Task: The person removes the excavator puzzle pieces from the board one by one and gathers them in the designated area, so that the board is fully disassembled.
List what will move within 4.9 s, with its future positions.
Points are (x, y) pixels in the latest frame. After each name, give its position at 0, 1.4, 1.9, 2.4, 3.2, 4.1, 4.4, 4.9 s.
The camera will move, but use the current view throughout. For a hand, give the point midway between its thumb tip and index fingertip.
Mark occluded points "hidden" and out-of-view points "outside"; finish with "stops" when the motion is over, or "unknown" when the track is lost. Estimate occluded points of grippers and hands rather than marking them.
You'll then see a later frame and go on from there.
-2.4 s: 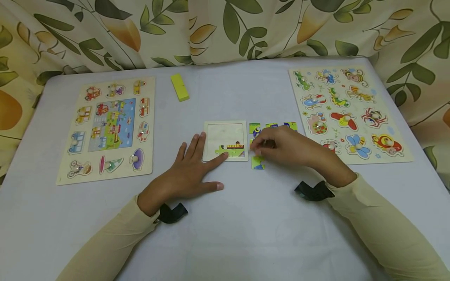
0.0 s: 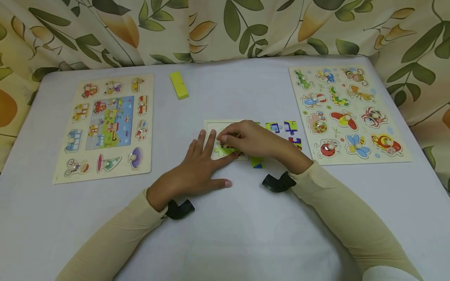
lime green jigsaw piece: (225, 148) (224, 147) (231, 146) (240, 147) (260, 158) (275, 163) stops
right hand: (228, 142) (230, 143) (238, 141) (248, 142) (268, 152) (280, 159) (280, 159) (279, 154)

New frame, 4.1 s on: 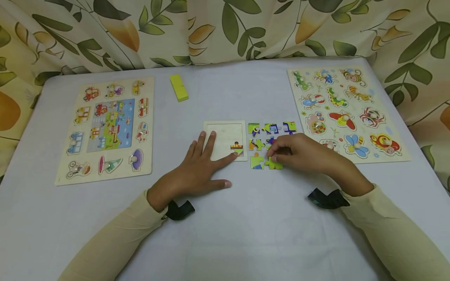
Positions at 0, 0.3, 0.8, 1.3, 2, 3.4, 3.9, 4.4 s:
right hand: (279, 160) (279, 159) (278, 154) (276, 147) (259, 139) (238, 139) (239, 143) (240, 146)

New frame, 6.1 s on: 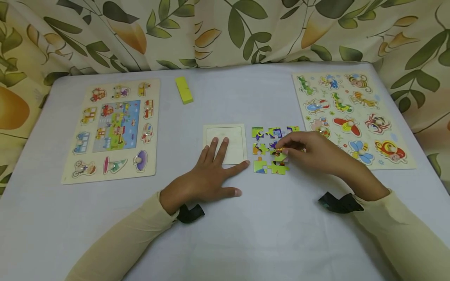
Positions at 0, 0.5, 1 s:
green and red corner jigsaw piece: (280, 155) (294, 163) (297, 168)
right hand: (287, 150) (300, 159) (304, 165)

